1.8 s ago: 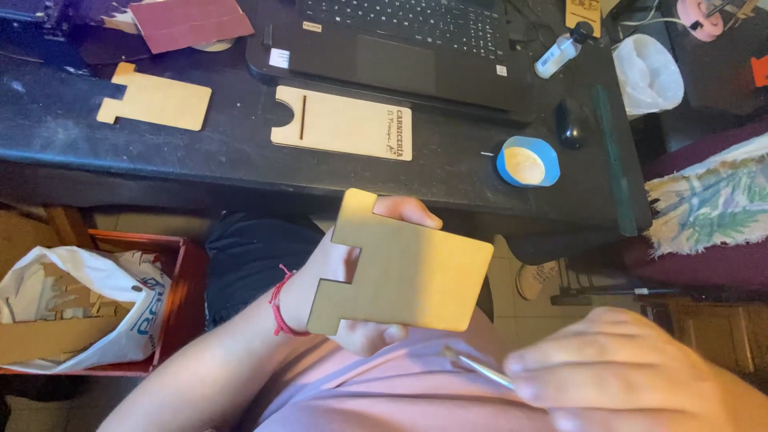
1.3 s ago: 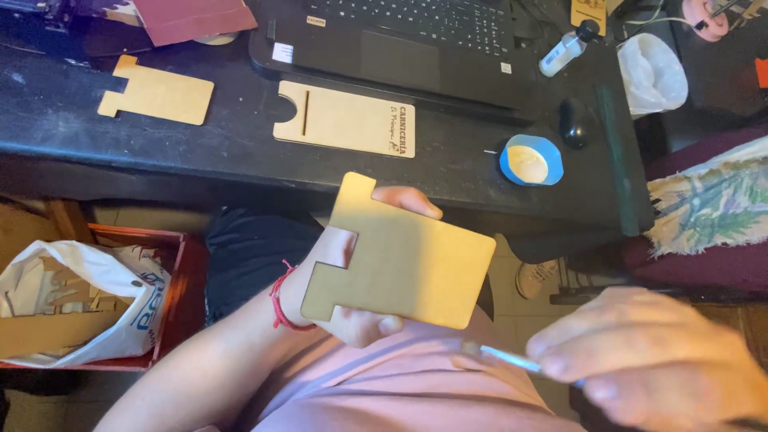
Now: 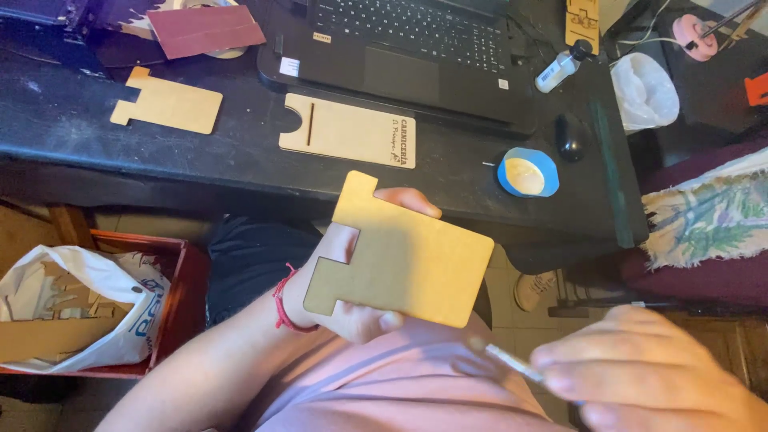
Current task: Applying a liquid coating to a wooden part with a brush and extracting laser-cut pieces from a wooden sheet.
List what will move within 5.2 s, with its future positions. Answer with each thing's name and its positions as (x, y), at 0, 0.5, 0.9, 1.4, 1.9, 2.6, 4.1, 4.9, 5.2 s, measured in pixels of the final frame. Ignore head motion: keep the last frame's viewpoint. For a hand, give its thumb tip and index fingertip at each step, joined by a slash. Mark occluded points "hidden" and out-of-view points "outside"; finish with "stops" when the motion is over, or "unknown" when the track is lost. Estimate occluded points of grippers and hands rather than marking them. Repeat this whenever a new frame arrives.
notched wooden plate: (401, 257) (404, 263) (407, 259) (409, 261) (404, 267) (403, 264) (412, 269) stops
paintbrush: (540, 378) (577, 317) (504, 391) (539, 352) (576, 309) (518, 337) (527, 276) (611, 255) (598, 263)
left hand: (396, 319)/(425, 213) (400, 325)/(430, 219) (407, 322)/(433, 216) (405, 327)/(434, 218) (399, 331)/(436, 223) (399, 328)/(434, 222) (403, 327)/(442, 224) stops
right hand: outside/(581, 408) (636, 376)/(632, 364) (573, 431)/(530, 396) (589, 417)/(577, 397) (630, 367)/(630, 340) (573, 390)/(565, 375) (589, 321)/(564, 297) (637, 296)/(636, 291) (662, 314)/(626, 294)

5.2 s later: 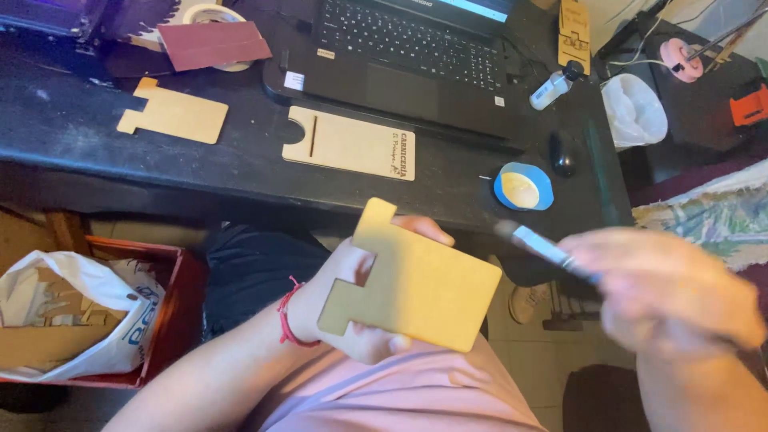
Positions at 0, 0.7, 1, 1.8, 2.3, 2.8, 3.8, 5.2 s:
notched wooden plate: (412, 283) (418, 289) (416, 296) (415, 295) (418, 301) (423, 295) (423, 296) (206, 185)
paintbrush: (590, 276) (549, 276) (528, 307) (482, 318) (494, 293) (516, 359) (507, 299) hidden
left hand: (402, 339)/(442, 240) (403, 343)/(449, 268) (403, 350)/(442, 285) (410, 352)/(453, 281) (404, 355)/(430, 312) (410, 349)/(456, 279) (415, 343)/(421, 311) (208, 206)/(214, 209)
right hand: (650, 325)/(616, 305) (588, 314)/(571, 307) (564, 337)/(546, 322) (546, 330)/(526, 342) (514, 325)/(504, 323) (541, 377)/(530, 360) (528, 335)/(521, 317) unknown

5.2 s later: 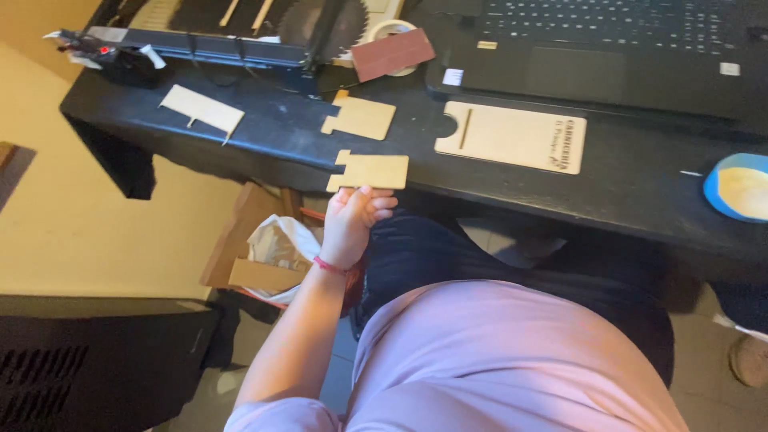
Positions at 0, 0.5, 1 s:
notched wooden plate: (371, 172) (393, 166) (405, 150)
left hand: (370, 188)/(375, 191) (383, 185)/(384, 203) (380, 160)/(380, 175)

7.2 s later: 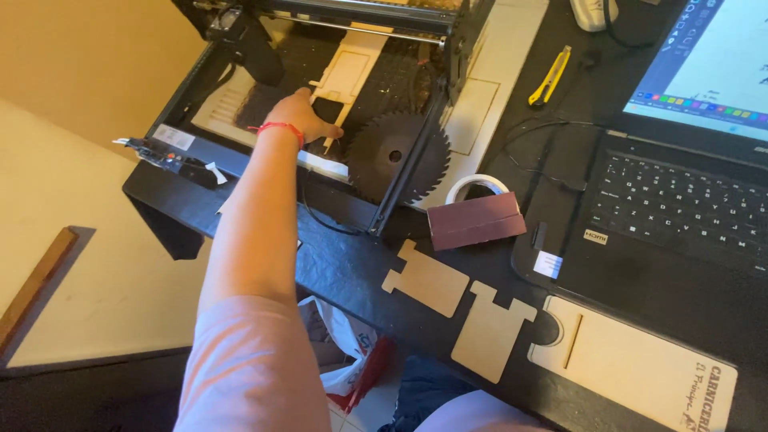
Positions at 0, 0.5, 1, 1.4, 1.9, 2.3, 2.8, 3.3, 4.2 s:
long laser-cut wooden sheet: (352, 66) (328, 67) (320, 106) (328, 116) (346, 116) (346, 116) (348, 118) (348, 118) (345, 107)
notched wooden plate: (344, 74) (315, 79) (303, 129) (313, 147) (330, 150) (333, 148) (336, 147) (336, 147) (340, 130)
left hand: (341, 136)/(308, 102) (307, 136)/(289, 106) (295, 185)/(284, 143) (319, 208)/(296, 168) (332, 228)/(293, 164) (297, 162)/(297, 157) (305, 143)/(310, 151) (301, 142)/(309, 154) (337, 152)/(335, 161)

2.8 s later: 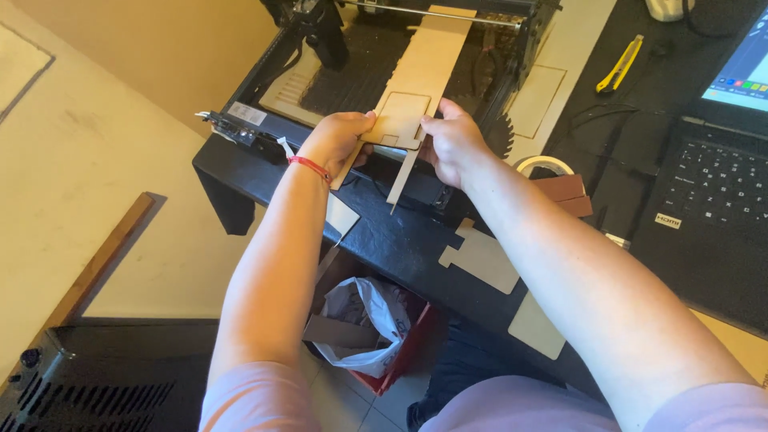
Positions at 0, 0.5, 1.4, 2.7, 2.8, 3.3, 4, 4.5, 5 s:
long laser-cut wooden sheet: (416, 90) (416, 90) (418, 77) (455, 187) (485, 219) outside outside outside outside
notched wooden plate: (402, 119) (402, 118) (411, 100) (466, 213) (503, 260) outside outside outside outside
left hand: (375, 112)/(376, 121) (372, 110)/(377, 123) (410, 117)/(406, 127) (414, 181)/(396, 126) (444, 195)/(443, 154) outside outside outside outside/(623, 428)
right hand: (423, 114)/(428, 94) (423, 113)/(430, 95) (426, 108)/(456, 87) (503, 223)/(505, 177) (546, 273)/(526, 210) outside outside outside outside

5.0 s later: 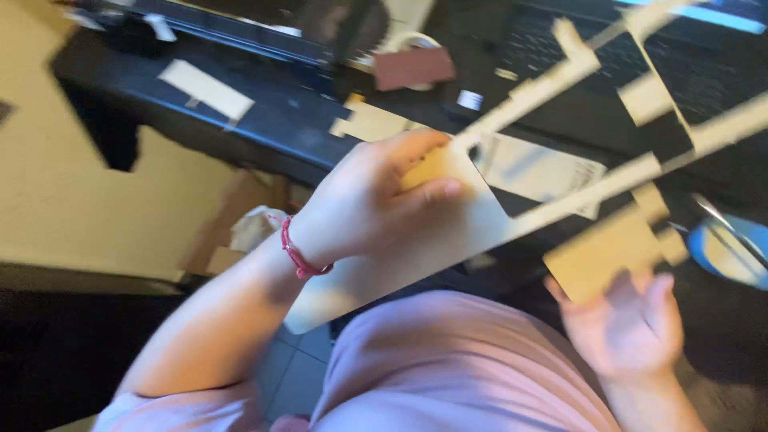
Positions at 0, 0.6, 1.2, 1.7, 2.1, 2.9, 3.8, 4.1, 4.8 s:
long laser-cut wooden sheet: (462, 204) (297, 83) (474, 128) (501, 217) (508, 237) (527, 312) (495, 226) (668, 157) (695, 218)
notched wooden plate: (612, 250) (517, 258) (523, 229) (556, 268) (574, 288) (577, 324) (547, 248) (704, 231) (758, 262)
left hand: (455, 186)/(443, 143) (273, 95)/(258, 98) (253, 165)/(268, 172) (518, 210)/(457, 185) (498, 217)/(431, 203) (451, 342)/(446, 324) (392, 210)/(347, 213) unknown
right hand: (667, 280)/(629, 227) (501, 261)/(481, 234) (513, 229)/(519, 216) (558, 284)/(582, 277) (585, 306)/(590, 289) (589, 331)/(558, 306) (569, 260)/(573, 243) (635, 267)/(630, 233) (737, 282)/(758, 223)

